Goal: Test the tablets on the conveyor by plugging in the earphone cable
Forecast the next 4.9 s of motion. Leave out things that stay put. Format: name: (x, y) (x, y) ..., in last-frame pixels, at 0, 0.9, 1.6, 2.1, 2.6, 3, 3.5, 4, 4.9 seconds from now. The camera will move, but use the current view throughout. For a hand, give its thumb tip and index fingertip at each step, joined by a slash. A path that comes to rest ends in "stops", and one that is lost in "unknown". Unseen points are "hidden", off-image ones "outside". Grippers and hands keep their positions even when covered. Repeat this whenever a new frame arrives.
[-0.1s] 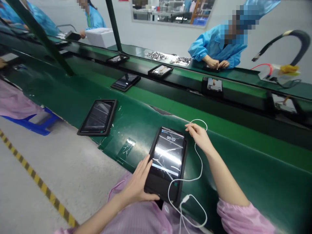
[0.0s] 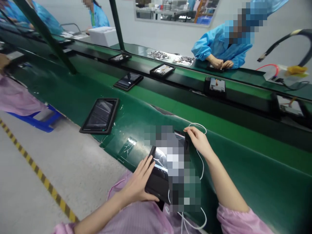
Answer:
white earphone cable: (195, 180) (190, 162) (201, 164) (191, 162) (190, 162) (188, 161) (191, 156) (188, 156) (187, 157)
tablet in black tray: (169, 161) (198, 97) (220, 100) stops
tablet in black tray: (129, 81) (129, 81) (129, 81) (129, 81) (148, 83) (149, 83) (160, 127) (163, 151) (163, 152)
left hand: (156, 203)/(154, 162) (191, 117)/(187, 103) (217, 135)/(216, 142) (165, 101)/(165, 103) (139, 83)/(139, 85) (141, 84)/(142, 86) (155, 134)/(150, 132) (147, 169)/(143, 154) (155, 180)/(148, 144)
right hand: (188, 129)/(185, 130) (234, 139)/(232, 140) (225, 139)/(221, 142) (219, 140)/(220, 140) (218, 139)/(219, 139) (220, 141)/(219, 140) (222, 136)/(220, 136) (183, 125)/(186, 127) (173, 123)/(177, 125)

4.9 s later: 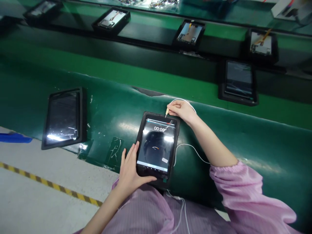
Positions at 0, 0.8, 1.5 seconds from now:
left hand: (154, 175)/(136, 143) (158, 180)/(139, 141) (153, 181)/(138, 150)
right hand: (163, 106)/(168, 108) (160, 113)/(167, 113) (174, 219)/(164, 219)

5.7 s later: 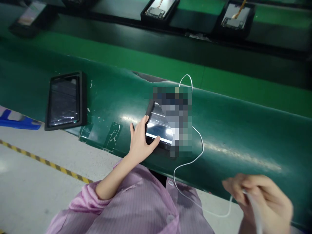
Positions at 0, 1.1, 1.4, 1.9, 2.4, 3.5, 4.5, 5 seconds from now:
white earphone cable: hidden (194, 149) (196, 148) (197, 147) (198, 146) (199, 137) (214, 112) hidden
tablet in black tray: (165, 125) (157, 117) (159, 115) (160, 113) (160, 113) (150, 140) (179, 88) (245, 40)
left hand: (158, 136)/(148, 115) (157, 139)/(148, 117) (162, 147)/(149, 116) (164, 148)/(150, 116) (164, 148)/(149, 115) (165, 149)/(152, 116) (174, 117)/(164, 85) (161, 76)/(157, 59)

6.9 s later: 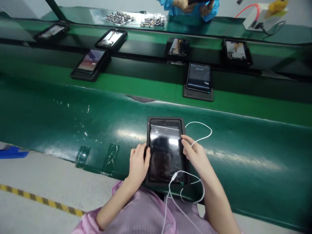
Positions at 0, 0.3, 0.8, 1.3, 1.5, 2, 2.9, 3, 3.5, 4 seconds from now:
white earphone cable: (188, 174) (190, 181) (193, 176) (199, 184) (201, 183) (194, 182) (196, 189) (197, 188) (196, 186) (204, 170)
black tablet: (166, 151) (166, 153) (172, 146) (173, 153) (171, 152) (165, 148) (186, 154) (186, 154) (177, 151) (170, 141)
left hand: (147, 149)/(149, 146) (146, 149)/(148, 145) (166, 175)/(144, 136) (149, 141)/(151, 132) (154, 140)/(164, 142) (148, 136)/(157, 139) (152, 166)/(151, 176) (150, 166)/(153, 171) (150, 156)/(150, 162) (156, 127)/(158, 125)
right hand: (181, 138)/(179, 138) (181, 143)/(183, 154) (188, 141)/(186, 149) (193, 144)/(189, 152) (191, 144)/(184, 144) (207, 166)/(198, 161) (218, 141)/(229, 141) (210, 151)/(225, 150) (186, 130)/(197, 117) (207, 143)/(202, 138)

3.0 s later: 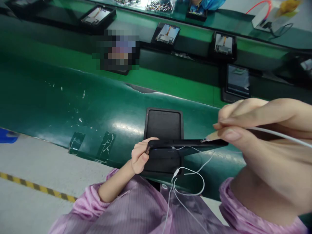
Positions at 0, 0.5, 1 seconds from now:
white earphone cable: (196, 172) (196, 171) (198, 162)
black tablet: (183, 145) (174, 142) (167, 132)
left hand: (147, 153)/(149, 160) (148, 145)/(146, 151) (155, 117)/(157, 116)
right hand: (220, 131)/(232, 133) (190, 116)/(202, 104) (204, 136)/(199, 132)

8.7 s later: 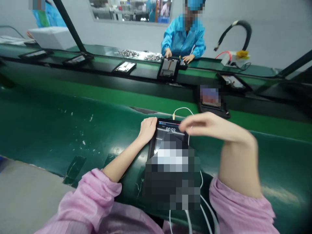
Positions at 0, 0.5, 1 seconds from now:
white earphone cable: (202, 182) (195, 189) (197, 197)
black tablet: (170, 153) (173, 149) (176, 150)
left hand: (155, 118)/(159, 124) (160, 117)/(165, 118) (165, 116)/(166, 112)
right hand: (185, 120)/(185, 125) (174, 105)/(179, 116) (189, 98)/(184, 104)

